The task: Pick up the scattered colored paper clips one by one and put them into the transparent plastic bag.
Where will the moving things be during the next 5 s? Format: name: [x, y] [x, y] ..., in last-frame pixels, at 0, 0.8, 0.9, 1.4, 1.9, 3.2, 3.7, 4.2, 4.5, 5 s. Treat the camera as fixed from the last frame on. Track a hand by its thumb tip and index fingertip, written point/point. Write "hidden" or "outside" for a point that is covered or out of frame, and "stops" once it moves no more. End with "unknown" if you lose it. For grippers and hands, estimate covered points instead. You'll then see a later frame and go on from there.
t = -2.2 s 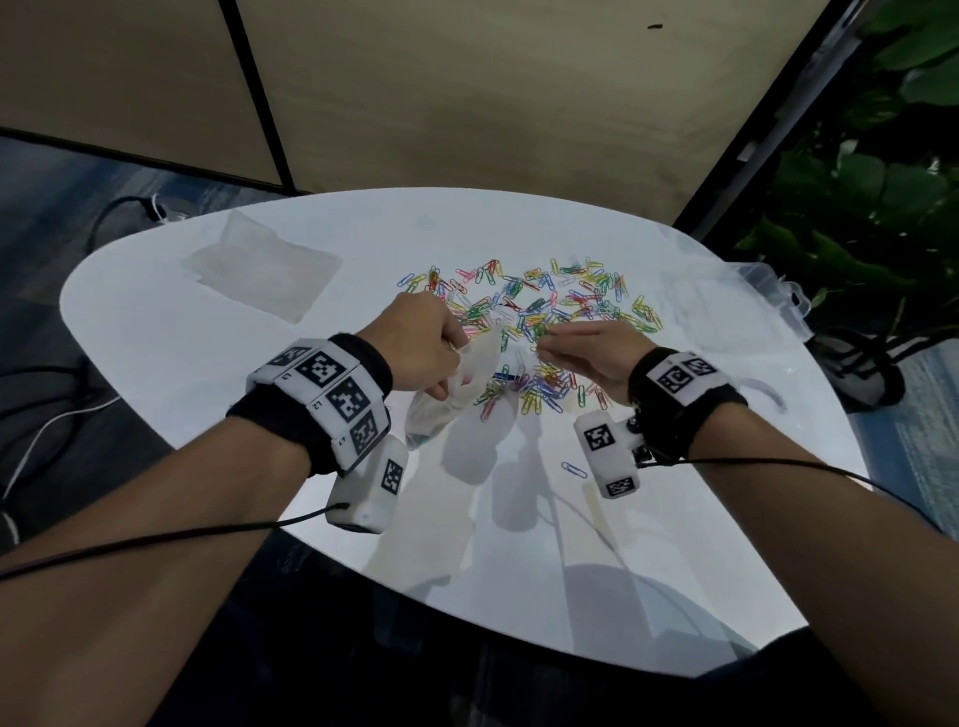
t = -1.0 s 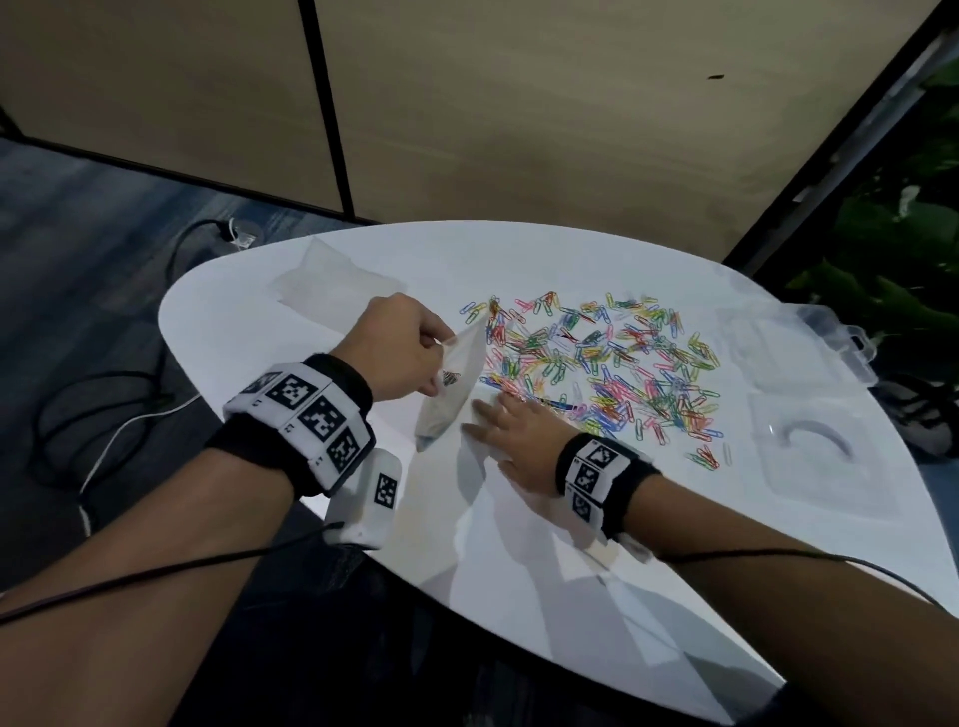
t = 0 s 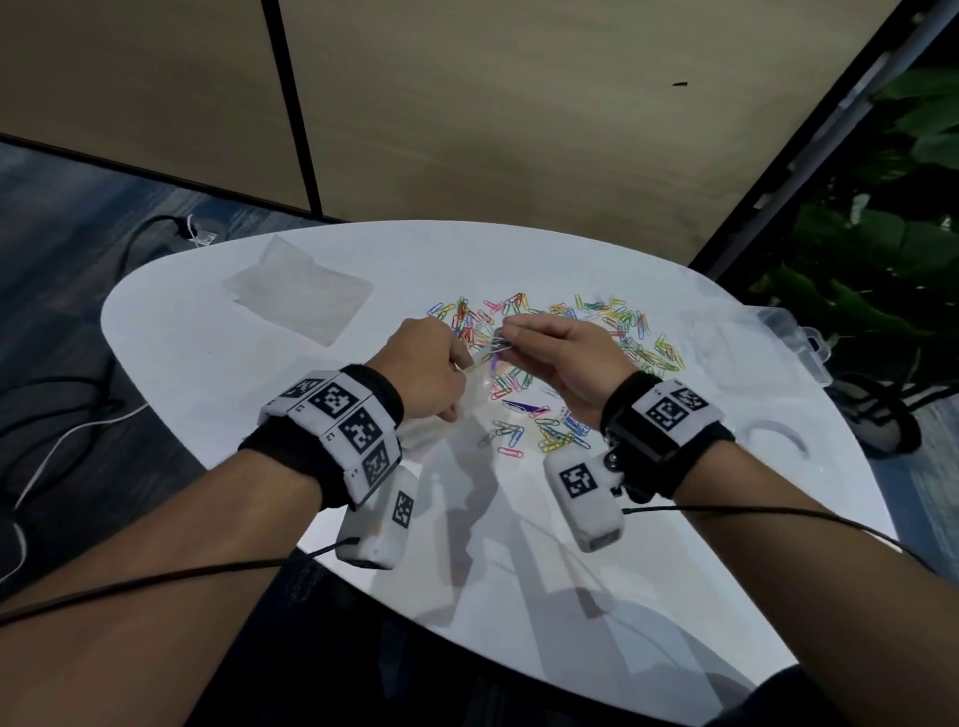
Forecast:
transparent plastic bag: [457, 408] [445, 414] [456, 394] [460, 399] [476, 419] [508, 406] [505, 406] [517, 413] [522, 419] [516, 427]
left hand: [443, 371]/[466, 367] [446, 362]/[470, 360] [433, 360]/[462, 362] [438, 367]/[462, 359] [459, 389]/[486, 383] [492, 362]/[511, 354] [483, 362]/[503, 355] [504, 376]/[520, 368] [515, 382]/[532, 378] [523, 377]/[540, 376]
right hand: [510, 336]/[504, 329] [488, 374]/[472, 366] [518, 363]/[497, 361] [569, 468]/[534, 419] [589, 417]/[580, 419] [569, 360]/[553, 361] [584, 469]/[564, 420] [619, 423]/[611, 431] [630, 370]/[622, 378] [556, 392]/[558, 386]

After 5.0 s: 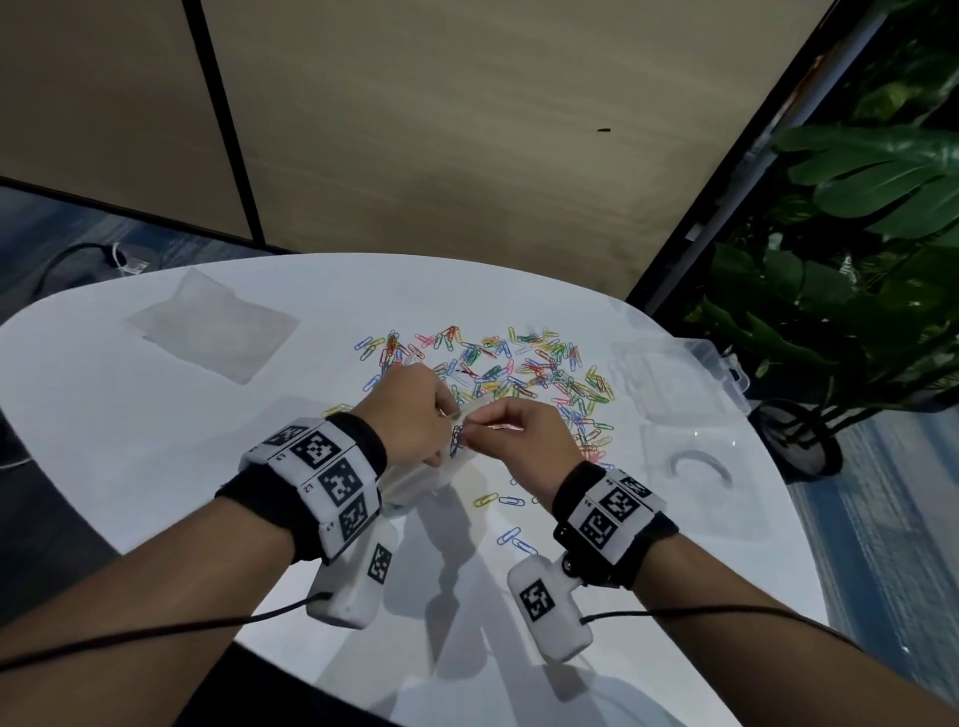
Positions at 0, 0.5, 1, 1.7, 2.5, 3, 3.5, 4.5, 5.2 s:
transparent plastic bag: [429, 469] [434, 457] [431, 452] [438, 457] [426, 454] [403, 449] [410, 450] [430, 468] [435, 442]
colored paper clips: [509, 375] [509, 375] [509, 375] [509, 375] [509, 375] [491, 385] [492, 370] stops
left hand: [435, 417]/[455, 415] [422, 416]/[451, 419] [415, 411]/[444, 413] [421, 418]/[447, 423] [407, 407]/[437, 405] [366, 405]/[400, 403] [388, 410]/[414, 406] [444, 402]/[466, 400] [422, 398]/[446, 394]
right hand: [469, 432]/[471, 425] [565, 491]/[582, 451] [514, 485]/[511, 448] [499, 398]/[492, 395] [513, 560]/[551, 499] [489, 439]/[523, 391] [508, 432]/[503, 445] [470, 419]/[461, 420] [563, 450]/[572, 402]

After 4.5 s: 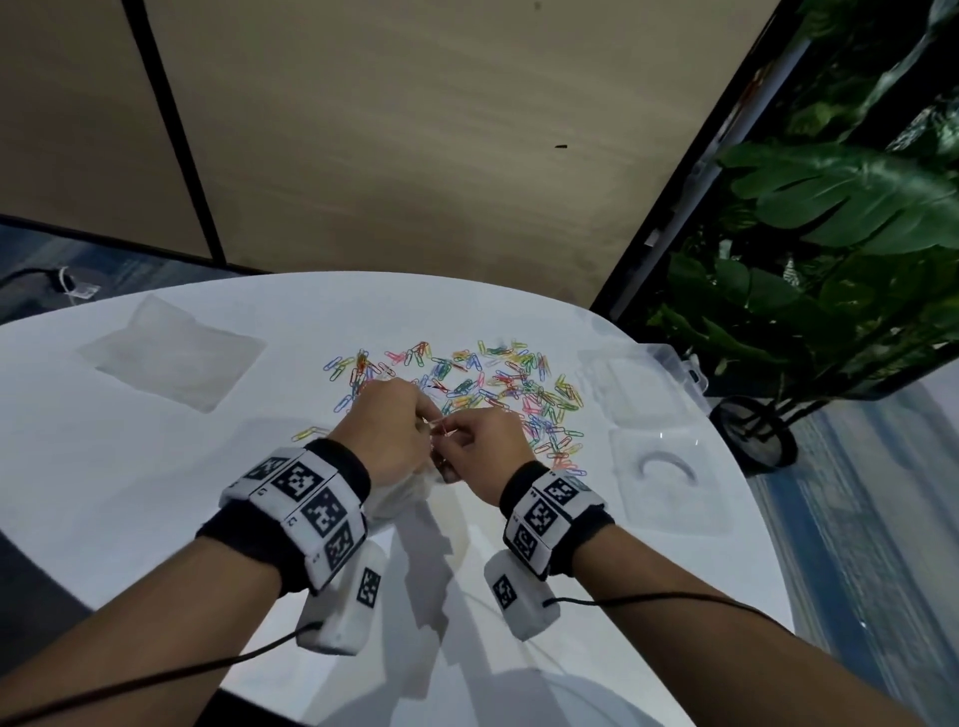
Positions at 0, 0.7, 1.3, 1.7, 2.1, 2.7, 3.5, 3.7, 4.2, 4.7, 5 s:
transparent plastic bag: [405, 489] [408, 462] [414, 463] [413, 461] [388, 458] [390, 459] [406, 481] [408, 457] [409, 459] [411, 463] [413, 471]
left hand: [416, 422]/[439, 418] [394, 419]/[418, 413] [405, 423]/[423, 410] [400, 424]/[423, 420] [361, 416]/[383, 408] [366, 419]/[390, 409] [421, 425]/[439, 427] [401, 418]/[424, 415] [398, 414]/[420, 406] [405, 421]/[424, 411] [413, 423]/[430, 414]
right hand: [443, 436]/[434, 438] [536, 459]/[543, 411] [492, 410]/[489, 405] [473, 409]/[467, 403] [486, 505]/[508, 447] [474, 442]/[471, 449] [437, 439]/[434, 436] [512, 398]/[512, 386] [525, 398]/[520, 391] [526, 395]/[523, 393] [454, 422]/[451, 421]

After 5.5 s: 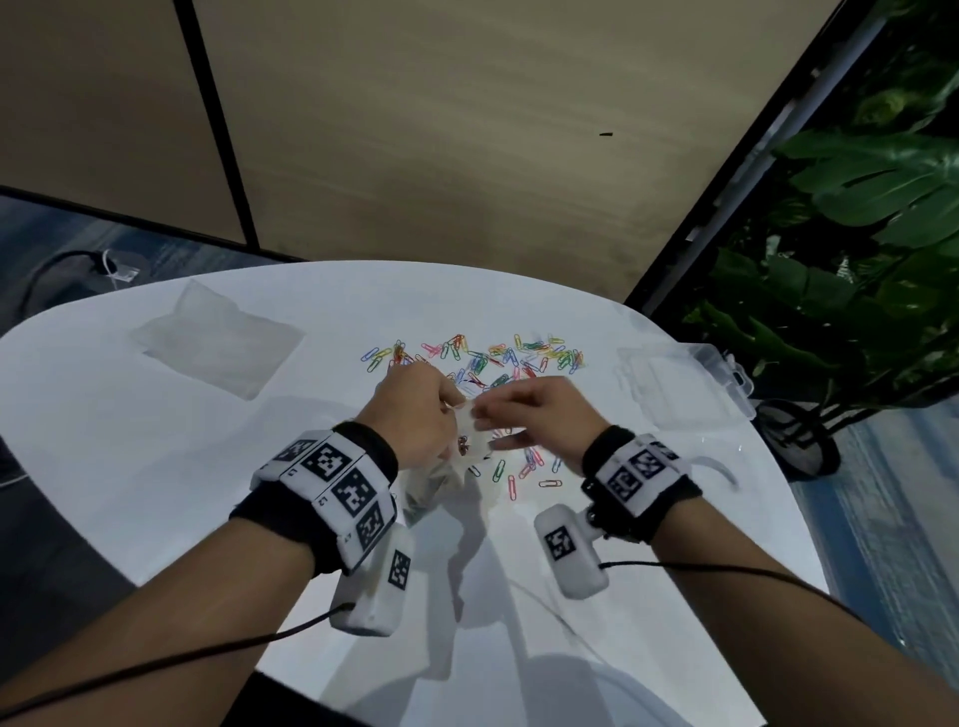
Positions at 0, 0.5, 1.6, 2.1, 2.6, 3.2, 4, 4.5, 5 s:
transparent plastic bag: [444, 466] [441, 457] [436, 477] [442, 457] [428, 454] [422, 453] [408, 451] [324, 451] [336, 451]
colored paper clips: [494, 367] [494, 367] [494, 367] [494, 367] [494, 367] [494, 367] [494, 367] [433, 396] [477, 375]
left hand: [444, 412]/[465, 410] [425, 410]/[449, 403] [451, 423]/[465, 416] [425, 416]/[448, 417] [396, 413]/[422, 408] [389, 416]/[414, 410] [369, 410]/[402, 406] [284, 407]/[317, 404] [305, 406]/[337, 404]
right hand: [489, 411]/[477, 410] [526, 440]/[535, 394] [483, 433]/[476, 413] [567, 404]/[560, 390] [498, 469]/[525, 418] [532, 440]/[526, 446] [514, 430]/[529, 406] [441, 449]/[462, 402] [472, 417]/[472, 413]

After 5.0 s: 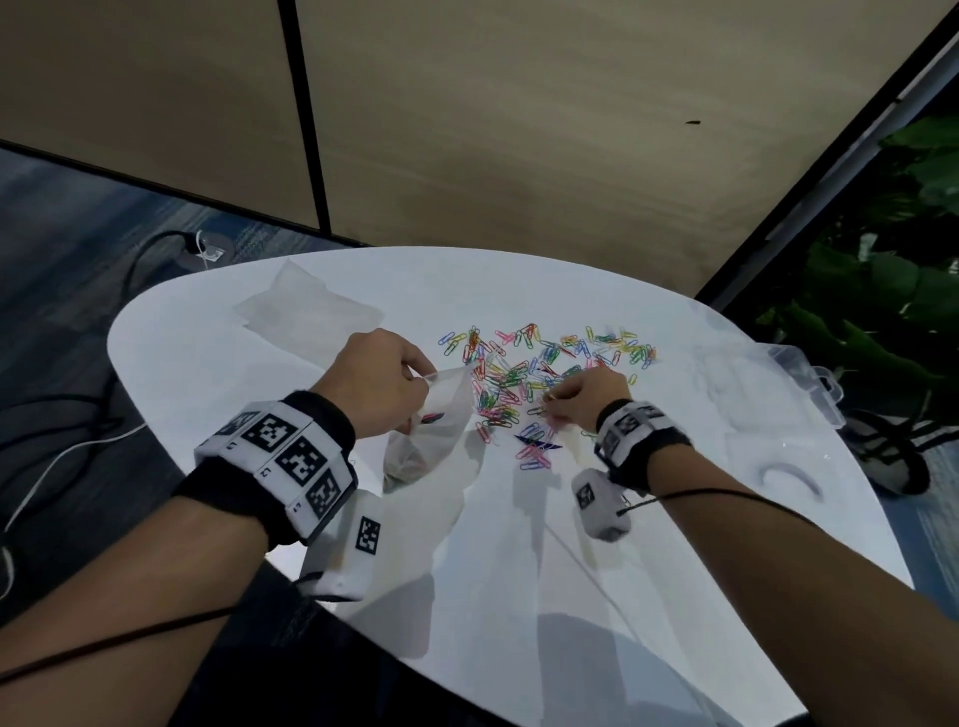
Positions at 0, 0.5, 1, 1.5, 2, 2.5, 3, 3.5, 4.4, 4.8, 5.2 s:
transparent plastic bag: [430, 427] [434, 442] [379, 394] [371, 388] [408, 387] [392, 418] [385, 389] [402, 393] [456, 436] [449, 424] [289, 378]
left hand: [405, 382]/[432, 382] [427, 374]/[449, 381] [349, 352]/[378, 353] [344, 351]/[370, 351] [389, 364]/[410, 365] [396, 360]/[412, 358] [348, 348]/[368, 339] [378, 359]/[403, 353] [466, 375]/[482, 375] [428, 360]/[452, 360] [266, 330]/[293, 326]
right hand: [547, 405]/[546, 402] [454, 382]/[460, 382] [480, 333]/[475, 318] [481, 385]/[472, 386] [454, 327]/[449, 317] [415, 368]/[411, 367] [450, 363]/[429, 359] [514, 435]/[502, 427] [486, 401]/[477, 382] [479, 367]/[457, 365] [413, 379]/[396, 367]

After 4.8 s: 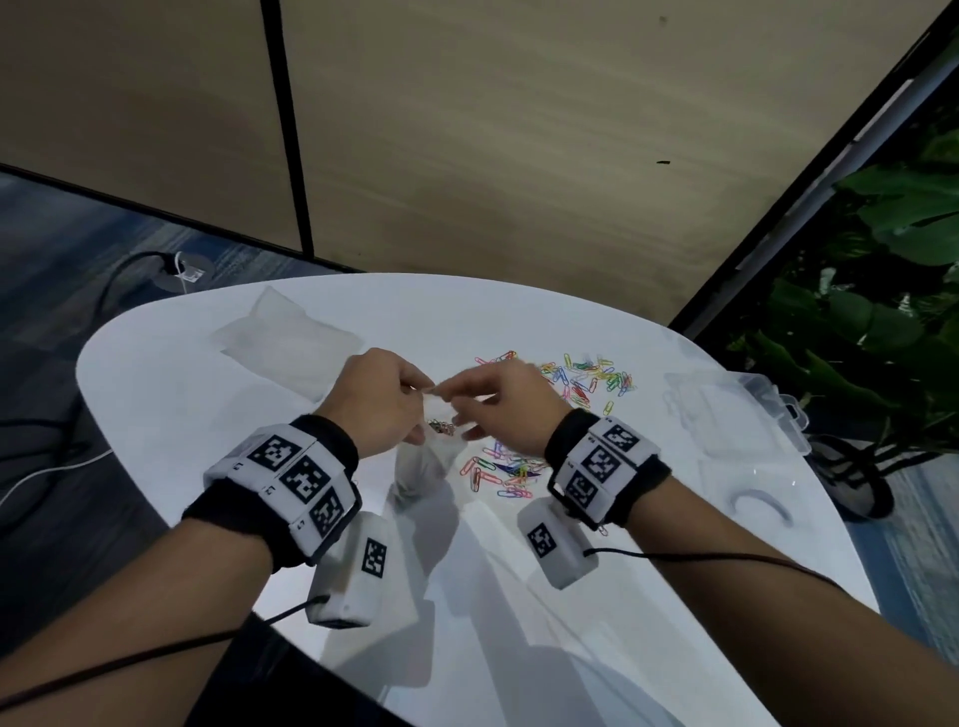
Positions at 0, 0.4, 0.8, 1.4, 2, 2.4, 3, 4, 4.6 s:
transparent plastic bag: [427, 454] [266, 408] [288, 430] [430, 441] [475, 468] [475, 448] [448, 439] [456, 452] [390, 418]
left hand: [408, 390]/[432, 390] [244, 361]/[272, 356] [267, 382]/[295, 376] [418, 403]/[444, 403] [483, 406]/[497, 401] [456, 402]/[482, 398] [408, 393]/[435, 395] [437, 396]/[465, 396] [347, 371]/[374, 368]
right hand: [458, 398]/[437, 396] [393, 407]/[377, 394] [403, 493]/[387, 448] [560, 459]/[556, 466] [507, 415]/[505, 409] [549, 425]/[546, 409] [501, 464]/[525, 422] [475, 405]/[471, 394] [507, 355]/[511, 342]

